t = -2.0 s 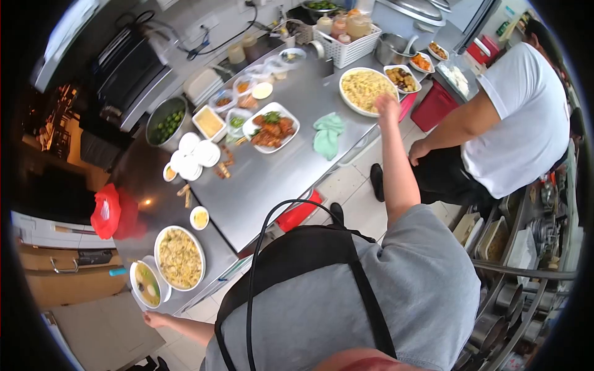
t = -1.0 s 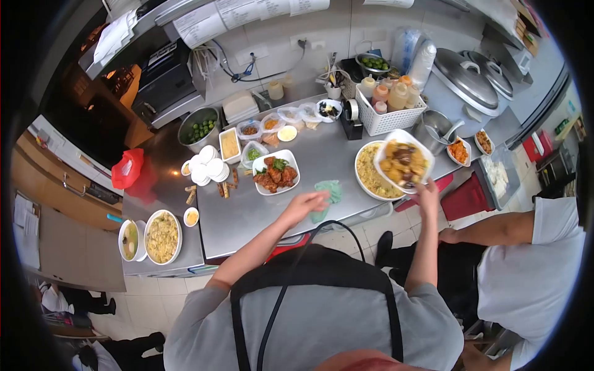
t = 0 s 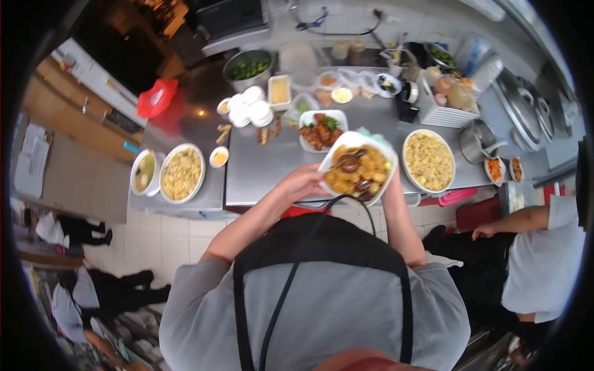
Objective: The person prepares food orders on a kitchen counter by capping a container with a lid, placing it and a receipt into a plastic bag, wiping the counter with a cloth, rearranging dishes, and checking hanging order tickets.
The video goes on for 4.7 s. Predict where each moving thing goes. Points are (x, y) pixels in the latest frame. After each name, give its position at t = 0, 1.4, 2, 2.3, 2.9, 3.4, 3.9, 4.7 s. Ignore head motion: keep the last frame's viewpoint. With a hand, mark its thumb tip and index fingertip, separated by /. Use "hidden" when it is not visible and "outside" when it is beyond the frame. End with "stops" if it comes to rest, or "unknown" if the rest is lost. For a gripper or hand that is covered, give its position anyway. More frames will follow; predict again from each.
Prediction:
white square dish of braised mushrooms and tofu: (358, 169) (179, 132) stops
white square dish of orange sweet-and-sour food: (495, 169) (495, 169) (493, 168) (498, 180) (458, 159) (432, 138) (406, 130) (377, 138)
left hand: (323, 176)/(334, 167) (194, 117)/(194, 119) (262, 75)/(258, 73) (400, 77)/(394, 77) (454, 133)/(454, 137) (416, 136)/(418, 135) (389, 139)/(391, 132) (356, 150)/(360, 142)
right hand: (380, 148)/(369, 143) (451, 186)/(456, 184) (498, 183)/(497, 180) (505, 196)/(505, 190) (478, 145)/(469, 140) (490, 146)/(489, 147) (472, 158)/(469, 144) (444, 149)/(440, 132)

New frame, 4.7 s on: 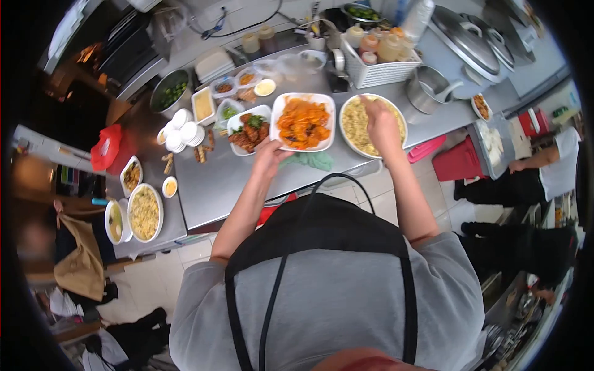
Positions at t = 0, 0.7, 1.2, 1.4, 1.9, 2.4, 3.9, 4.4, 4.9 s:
white square dish of orange sweet-and-sour food: (303, 122) (236, 171) (217, 199) (219, 196) (199, 201) (194, 199) (199, 196) (205, 193) (206, 193)
green cloth: (311, 161) (311, 161) (311, 161) (300, 154) (274, 167) (254, 167) (254, 167) (254, 167) (252, 174)
left hand: (280, 143)/(284, 133) (228, 196)/(230, 184) (217, 218)/(217, 212) (219, 215)/(219, 210) (190, 212)/(194, 204) (183, 204)/(186, 194) (179, 206)/(173, 201) (186, 181)/(187, 175) (183, 184)/(185, 178)
right hand: (373, 113)/(363, 97) (312, 125)/(313, 122) (304, 135)/(304, 131) (300, 140)/(301, 137) (226, 171)/(228, 167) (193, 169)/(195, 166) (236, 169)/(234, 163) (220, 178)/(213, 174) (228, 180)/(222, 181)

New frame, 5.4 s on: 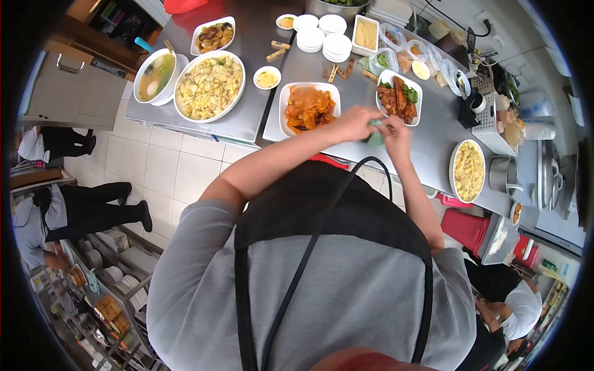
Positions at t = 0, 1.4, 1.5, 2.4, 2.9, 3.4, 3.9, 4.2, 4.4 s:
green cloth: (375, 133) (343, 137) (358, 168) (360, 122) (353, 124) (353, 124) (368, 119) (355, 128) (375, 137)
left hand: (377, 126)/(383, 115) (280, 105)/(283, 103) (280, 113)/(283, 114) (284, 119)/(290, 119) (287, 88)/(283, 88) (286, 86)/(290, 84) (287, 86)/(291, 85) (285, 89)/(289, 86) (283, 99)/(288, 95)
right hand: (379, 127)/(380, 123) (350, 147)/(346, 138) (368, 175)/(359, 169) (370, 116)/(368, 117) (349, 91)/(355, 89) (341, 102)/(347, 103) (342, 123)/(339, 116) (354, 139)/(354, 131) (376, 157)/(374, 147)

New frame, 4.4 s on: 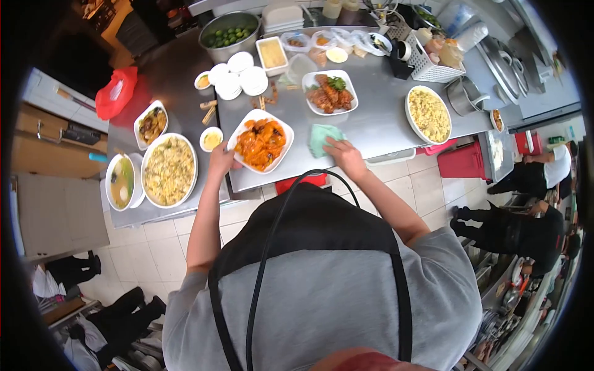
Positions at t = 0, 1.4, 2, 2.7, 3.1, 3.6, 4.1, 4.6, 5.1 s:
white square dish of orange sweet-and-sour food: (261, 142) (294, 73) (298, 69) (121, 118) (123, 139) stops
green cloth: (325, 139) hidden hidden (382, 75) (382, 75) (382, 75) (382, 75) (382, 102) (403, 70)
left hand: (232, 151)/(235, 145) (279, 93)/(277, 87) (280, 86)/(277, 79) (127, 126)/(124, 125) (128, 141)/(131, 139) (115, 122)/(111, 129) (211, 82)/(199, 77) (363, 110)/(363, 103) (396, 4)/(392, 1)
right hand: (336, 155)/(329, 148) (321, 36)/(319, 34) (308, 51)/(298, 50) (392, 78)/(392, 74) (418, 102)/(419, 100) (412, 224)/(416, 220) (442, 96)/(444, 89) (384, 103)/(383, 101) outside

